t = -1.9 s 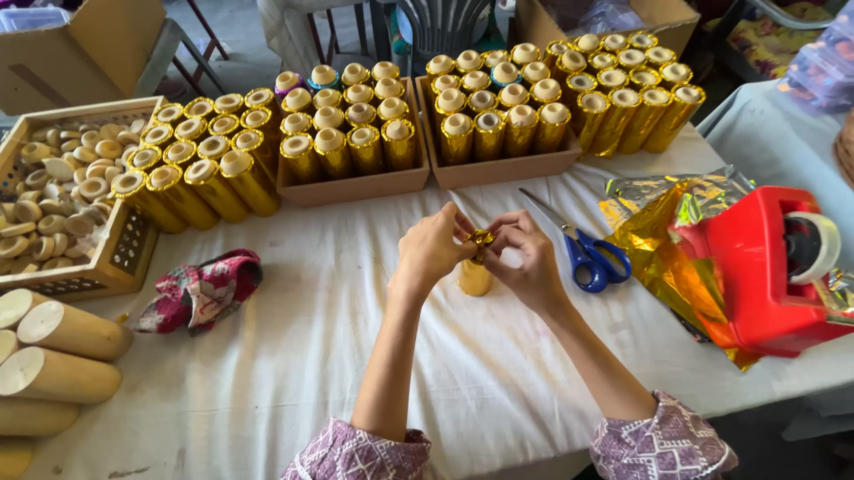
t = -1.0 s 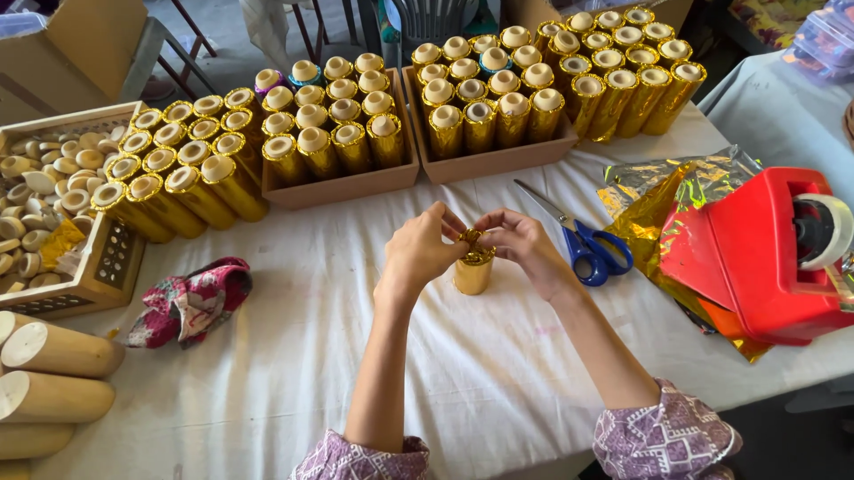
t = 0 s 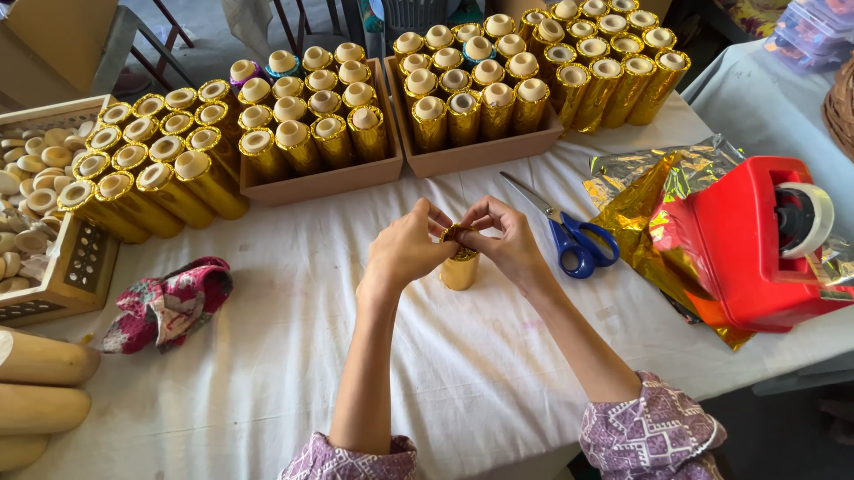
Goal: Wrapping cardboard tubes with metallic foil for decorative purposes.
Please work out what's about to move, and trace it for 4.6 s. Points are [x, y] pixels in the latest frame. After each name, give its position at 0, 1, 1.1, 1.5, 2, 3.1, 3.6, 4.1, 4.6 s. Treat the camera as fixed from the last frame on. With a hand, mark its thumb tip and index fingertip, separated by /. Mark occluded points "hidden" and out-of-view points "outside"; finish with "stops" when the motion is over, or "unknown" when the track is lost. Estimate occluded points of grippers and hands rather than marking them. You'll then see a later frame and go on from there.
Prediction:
gold foil-wrapped tube: [460, 263] [460, 261] [459, 260] [462, 258] [459, 252] [459, 236] [462, 234] [456, 239] [454, 239]
left hand: [455, 248]/[437, 224] [454, 242]/[443, 220] [461, 241]/[444, 218] [450, 246]/[445, 201] [460, 268]/[459, 213] [462, 267]/[457, 225] [392, 238]/[376, 191] [4, 277]/outside [25, 232]/[21, 236]

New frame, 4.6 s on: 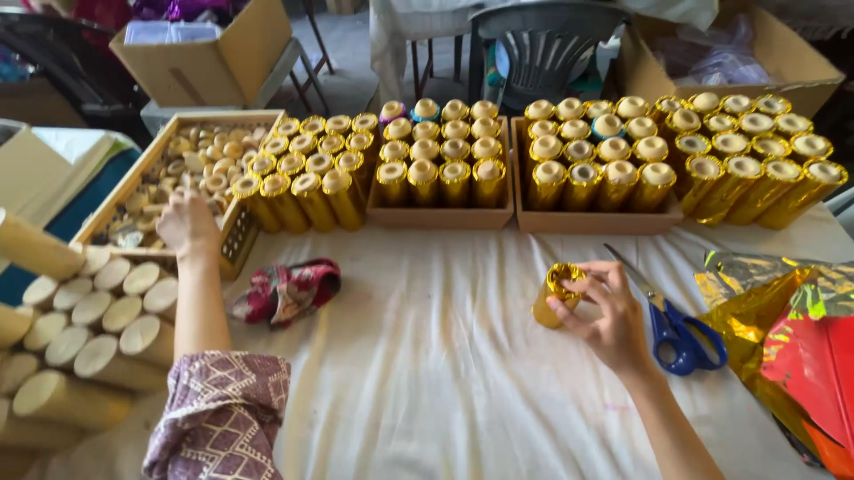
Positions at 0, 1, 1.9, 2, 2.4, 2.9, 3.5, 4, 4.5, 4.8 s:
round wooden cap: hidden hidden hidden hidden hidden [502, 225] [572, 284] stops
left hand: [197, 202]/[192, 204] [203, 210]/[182, 220] unknown
right hand: [551, 299]/[566, 284] [548, 307]/[564, 291] [551, 304]/[566, 289] [550, 303]/[565, 290] [542, 301]/[559, 289] [554, 306]/[571, 290] [555, 306]/[600, 271] [592, 286]/[587, 273] stops

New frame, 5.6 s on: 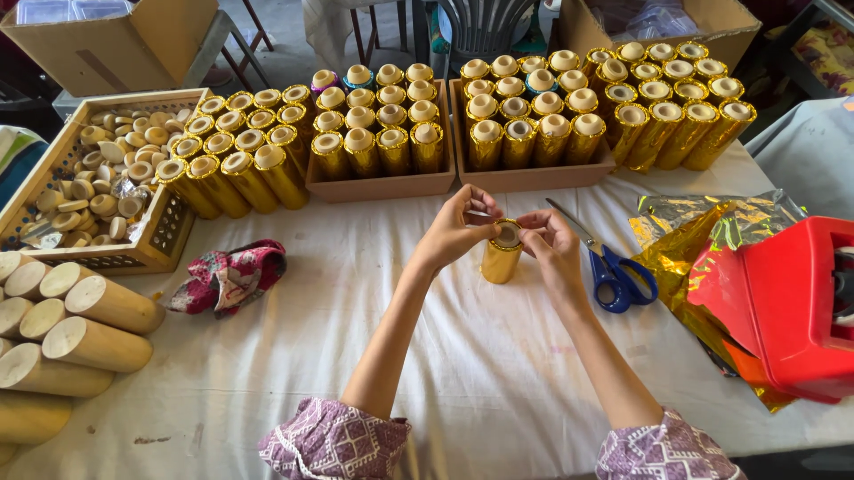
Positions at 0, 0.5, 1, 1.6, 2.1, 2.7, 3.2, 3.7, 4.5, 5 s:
gold foil-wrapped tube: [502, 253] [505, 254] [496, 255] [465, 243] [307, 218] [186, 218] [167, 222] [159, 225] [165, 217] [165, 217]
round wooden cap: [506, 233] [509, 235] [499, 237] [465, 223] [291, 195] [170, 199] [151, 208] [140, 209] [144, 199] [144, 199]
pink and white patterned cloth: [228, 277] [228, 277] [228, 277] [228, 277] [228, 277] [228, 277] [228, 277] [228, 277] [228, 277] [295, 253]
left hand: [499, 230]/[493, 207] [510, 261]/[507, 188] [506, 279]/[504, 196] [481, 260]/[470, 176] [338, 222]/[263, 173] [226, 219]/[169, 210] [200, 221]/[137, 215] [199, 233]/[159, 244] [198, 238]/[176, 239] [296, 253]/[287, 236]
right hand: [524, 230]/[521, 223] [533, 229]/[528, 223] [574, 219]/[561, 211] [565, 219]/[571, 209] [544, 229]/[560, 217] [536, 233]/[563, 214] [529, 236]/[560, 214] [524, 238]/[554, 214] [515, 241]/[541, 214] [507, 244]/[533, 219]

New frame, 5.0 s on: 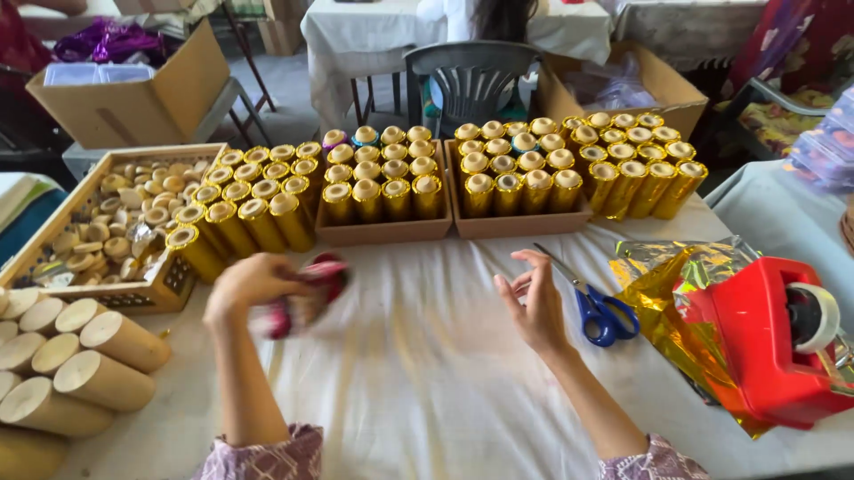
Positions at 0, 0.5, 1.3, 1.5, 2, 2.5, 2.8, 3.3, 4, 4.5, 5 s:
pink and white patterned cloth: [304, 293] [495, 293] [462, 317] [480, 293] [455, 304] [460, 299] [511, 286] [480, 304] [460, 306] [473, 303] [493, 294]
plain cardboard tube: outside outside outside outside outside [260, 308] [459, 324] [467, 309] [462, 305] [478, 319] [484, 308]
left hand: [304, 293]/[296, 278] [469, 281]/[483, 257] [115, 274]/[72, 271] outside outside [271, 308]/[231, 270] [452, 329]/[437, 288] [479, 322]/[459, 291] [478, 320]/[441, 261] [479, 332]/[455, 282] [482, 326]/[441, 275]
right hand: [498, 279]/[520, 256] [463, 329]/[473, 279] [470, 341]/[464, 301] [506, 334]/[483, 310] [480, 318]/[475, 290] [486, 310]/[483, 295] [524, 278]/[525, 249] [480, 297]/[495, 280] [457, 308]/[473, 283] [479, 276]/[501, 286] [478, 292]/[504, 286]

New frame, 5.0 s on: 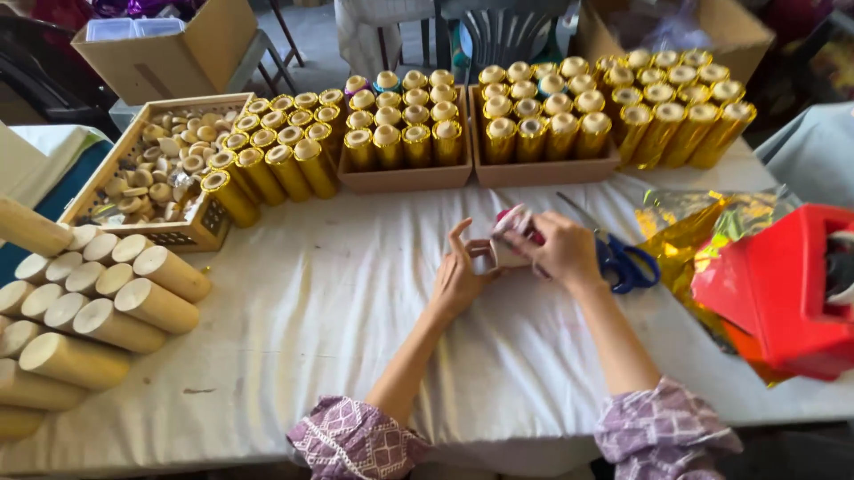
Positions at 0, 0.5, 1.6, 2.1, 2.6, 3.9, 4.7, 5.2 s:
pink and white patterned cloth: [518, 229] [554, 213] [516, 229] [525, 224] [508, 231] [516, 229] [536, 209] [517, 243]
plain cardboard tube: [507, 252] [500, 243] [500, 254] [507, 256] [497, 253] [509, 261] [524, 256] [510, 259]
left hand: [504, 270]/[466, 219] [515, 257]/[473, 225] [506, 269]/[486, 233] [508, 264]/[488, 244] [497, 270]/[481, 242] [502, 282]/[492, 250] [514, 278]/[501, 249] [499, 274]/[488, 242]
right hand: [503, 235]/[529, 231] [575, 190]/[564, 205] [503, 235]/[527, 225] [518, 213]/[539, 218] [496, 238]/[526, 235] [508, 229]/[527, 237] [530, 214]/[547, 227] [504, 251]/[532, 230]

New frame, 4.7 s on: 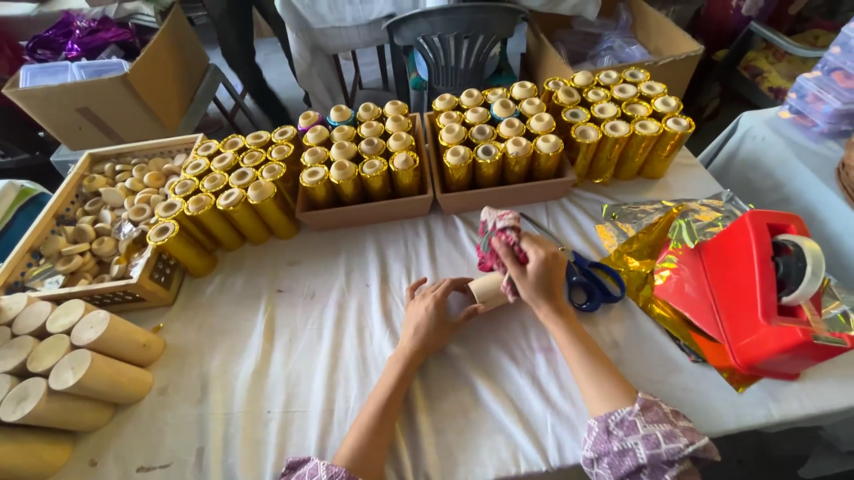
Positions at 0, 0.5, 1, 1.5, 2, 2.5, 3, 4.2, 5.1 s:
pink and white patterned cloth: [499, 240] [483, 276] [467, 280] [475, 280] [487, 249] [456, 282] [486, 263] stops
plain cardboard tube: [491, 289] [477, 294] [454, 297] [458, 299] [481, 289] [450, 296] [479, 290] stops
left hand: [484, 312]/[469, 283] [469, 309]/[454, 278] [467, 306]/[451, 272] [476, 307]/[448, 265] [476, 307]/[461, 275] [470, 306]/[440, 266] [478, 306]/[460, 276] stops
right hand: [493, 246]/[511, 256] [471, 286]/[497, 262] [470, 280]/[477, 262] [470, 282]/[492, 264] [488, 256]/[502, 253] [455, 297]/[473, 264] [482, 270]/[500, 260] [486, 265]/[501, 258] [489, 254]/[507, 257]

